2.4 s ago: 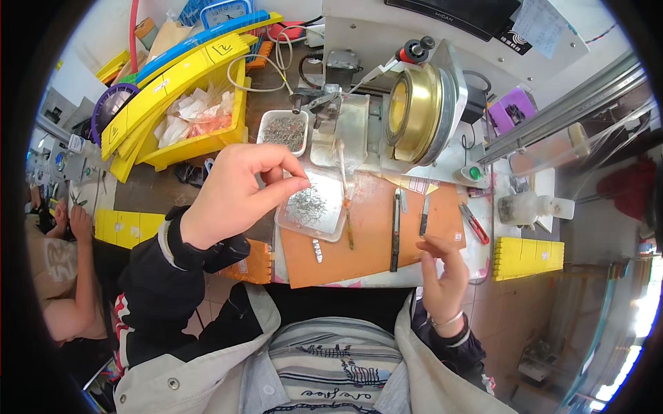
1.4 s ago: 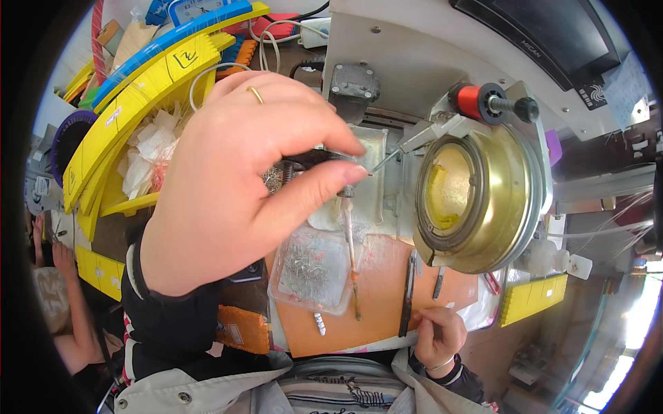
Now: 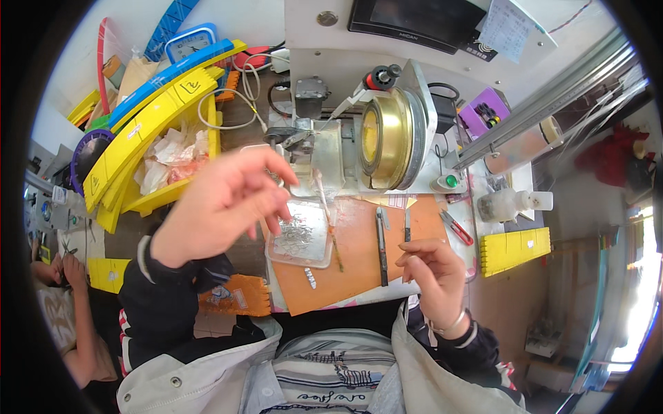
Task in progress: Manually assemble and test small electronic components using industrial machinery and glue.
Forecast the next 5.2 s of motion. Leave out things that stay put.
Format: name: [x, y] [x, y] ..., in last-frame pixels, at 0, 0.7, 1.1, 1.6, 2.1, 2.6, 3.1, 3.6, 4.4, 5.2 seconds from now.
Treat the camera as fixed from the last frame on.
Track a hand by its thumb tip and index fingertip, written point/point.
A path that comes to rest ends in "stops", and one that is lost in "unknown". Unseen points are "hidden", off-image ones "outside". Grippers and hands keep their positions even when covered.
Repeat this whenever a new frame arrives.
small white glue bottle: [538, 201] [538, 201] [538, 201] [538, 201] [538, 201] [538, 201] [538, 201] [538, 201] [568, 222] [438, 232]
tiny metal fishing hook: hidden [310, 144] [317, 163] [325, 189] [330, 187] [325, 182] [315, 184] [316, 185] [300, 189] [332, 202]
left hand: [277, 195]/[288, 183] [284, 154]/[305, 165] [283, 126]/[278, 114] [306, 185]/[310, 178] [318, 193]/[318, 184] [314, 183]/[321, 180] [303, 184]/[307, 184] [303, 186]/[305, 184] [295, 192]/[293, 186] [309, 211]/[317, 199]
right hand: [406, 259]/[403, 244] [321, 139]/[316, 145] [326, 133]/[321, 141] [332, 178]/[332, 187] [336, 182]/[332, 186] [541, 381]/[485, 326] [514, 394]/[436, 365] [518, 358]/[482, 314] [568, 222]/[558, 221] [432, 241]/[445, 220]

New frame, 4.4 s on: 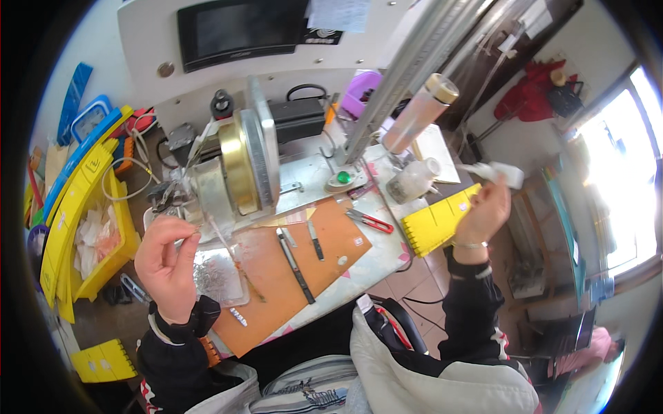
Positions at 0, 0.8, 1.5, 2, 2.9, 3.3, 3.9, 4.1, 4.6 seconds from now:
small white glue bottle: [499, 174] [299, 233] [289, 243] [294, 244] [292, 242] [289, 241] [285, 239] [297, 235] [473, 209]
tiny metal fishing hook: [200, 233] [224, 238] [229, 243] [229, 241] [231, 240] [233, 241] [234, 241] [233, 237] [203, 235]
left hand: [195, 237]/[189, 232] [208, 252]/[201, 239] [216, 257]/[203, 242] [218, 256]/[203, 240] [221, 257]/[205, 242] [223, 258]/[206, 243] [222, 257]/[206, 241] [219, 252]/[210, 238] [197, 238]/[194, 234]
right hand: [498, 174]/[487, 177] [312, 250]/[328, 222] [320, 277]/[332, 244] [328, 270]/[333, 237] [334, 277]/[338, 237] [331, 278]/[338, 235] [332, 267]/[336, 238] [347, 254]/[339, 246] [504, 216]/[494, 177]

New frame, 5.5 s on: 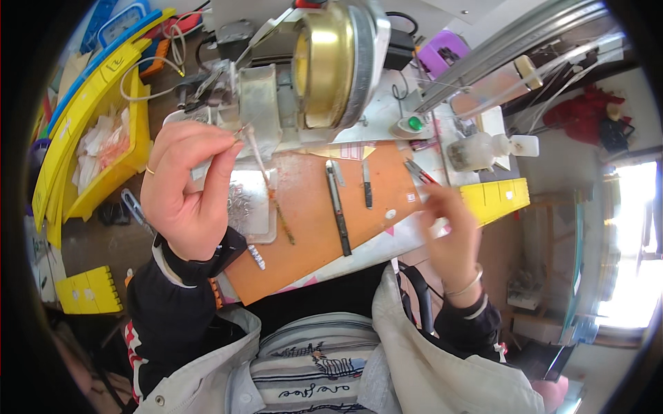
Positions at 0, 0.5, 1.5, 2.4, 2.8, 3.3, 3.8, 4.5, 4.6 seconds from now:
long dark metal blade: [339, 212] [358, 225] [320, 177] [311, 184] [316, 187] [315, 184] [331, 190] [347, 230] [347, 230]
tiny metal fishing hook: [239, 135] [246, 144] [260, 149] [260, 157] [266, 160] [267, 159] [275, 160] [285, 153] [276, 133]
left hand: [229, 149]/[224, 141] [233, 154]/[229, 146] [248, 171]/[242, 159] [252, 170]/[244, 161] [257, 173]/[248, 162] [258, 173]/[251, 162] [261, 177]/[255, 162] [268, 160]/[268, 153] [259, 136]/[255, 129]
right hand: [428, 205]/[433, 183] [357, 222]/[347, 206] [343, 227]/[332, 222] [322, 225]/[318, 223] [332, 219]/[326, 226] [332, 210]/[328, 225] [348, 220]/[339, 232] [367, 232]/[348, 215] [373, 224]/[357, 206]

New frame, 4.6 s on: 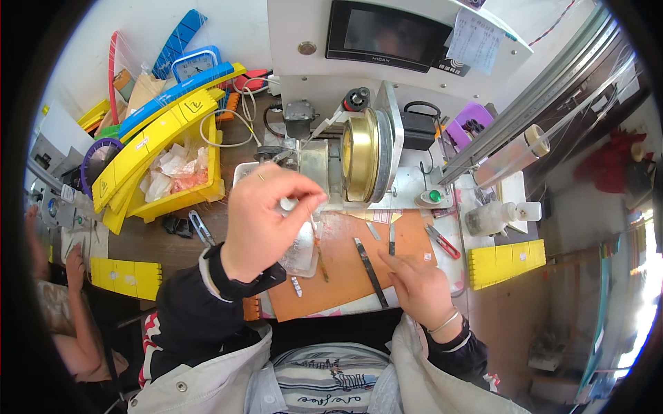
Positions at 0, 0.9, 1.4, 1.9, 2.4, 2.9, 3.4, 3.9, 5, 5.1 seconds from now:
tiny metal fishing hook: [326, 198] [329, 169] [330, 151] [425, 263] [435, 274] [429, 285] [428, 278] [426, 280] [296, 202] [298, 201]
left hand: [314, 198]/[312, 193] [342, 158]/[342, 150] [316, 162]/[322, 142] [395, 260]/[411, 246] [402, 275]/[409, 269] [390, 270]/[409, 279] [404, 274]/[410, 276] [392, 271]/[406, 273] [281, 202]/[284, 202] [281, 203]/[283, 202]
right hand: [394, 274]/[382, 257] [372, 163]/[371, 152] [408, 184]/[408, 184] [423, 279]/[427, 268] [425, 288]/[452, 276] [416, 293]/[429, 281] [414, 306]/[435, 273] [409, 292]/[424, 275] [466, 196]/[477, 172] [466, 195]/[476, 170]

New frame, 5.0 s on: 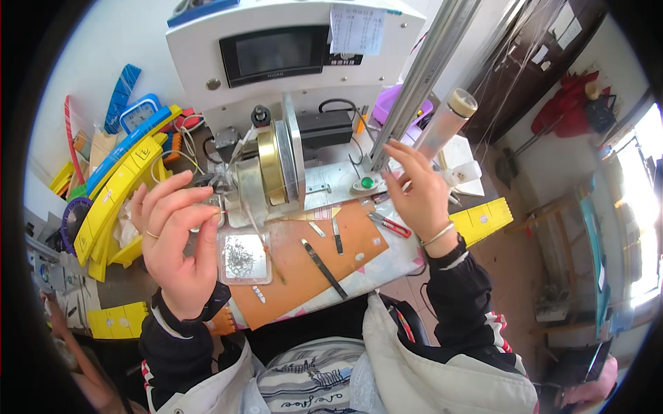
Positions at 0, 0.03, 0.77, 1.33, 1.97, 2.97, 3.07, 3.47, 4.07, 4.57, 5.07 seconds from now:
tiny metal fishing hook: [222, 212] [224, 211] [228, 210] [227, 205] [206, 200] [343, 275] [392, 290] [433, 298] [454, 256] [445, 254] [442, 255]
left hand: [212, 215]/[212, 214] [212, 216]/[211, 215] [216, 214]/[215, 217] [216, 210]/[214, 213] [192, 202]/[192, 203] [328, 272]/[334, 272] [373, 285]/[380, 284] [426, 299]/[433, 297] [422, 267]/[437, 243] [417, 256]/[429, 233] [424, 263]/[437, 239]
right hand: [394, 175]/[398, 150] [393, 174]/[398, 148] [405, 193]/[391, 178] [409, 152]/[400, 137] [422, 140]/[417, 143] [514, 283]/[522, 273] [498, 279]/[509, 265] [430, 304]/[441, 299] [453, 259]/[454, 259] [444, 256]/[445, 257] [440, 257]/[442, 258]

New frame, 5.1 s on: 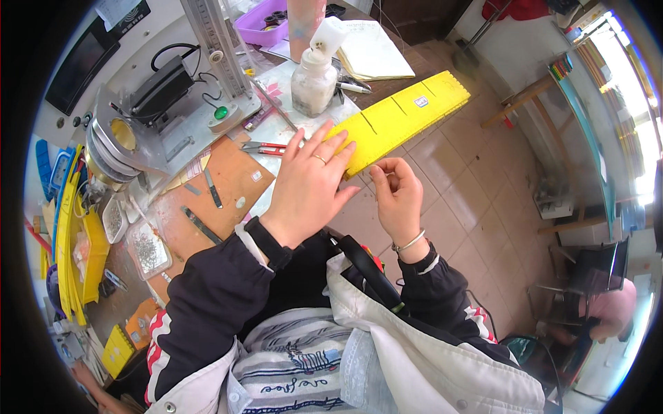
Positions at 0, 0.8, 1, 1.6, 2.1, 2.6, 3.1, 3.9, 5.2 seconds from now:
tiny metal fishing hook: hidden hidden hidden hidden hidden [135, 238] [130, 250] [112, 249] [87, 179]
left hand: [346, 184]/[350, 146] [342, 189]/[350, 157] [346, 188]/[349, 157] [182, 258]/[174, 231] [148, 240]/[142, 232] [137, 245]/[131, 242] [131, 257]/[121, 250] [104, 258]/[95, 251] [86, 186]/[84, 179]
right hand: [371, 169]/[377, 170] [367, 170]/[374, 168] [381, 169]/[384, 167] [287, 222]/[280, 179] [204, 261]/[189, 242] [152, 248]/[143, 238] [137, 250]/[138, 245] [119, 244]/[124, 245] [94, 171]/[98, 170]

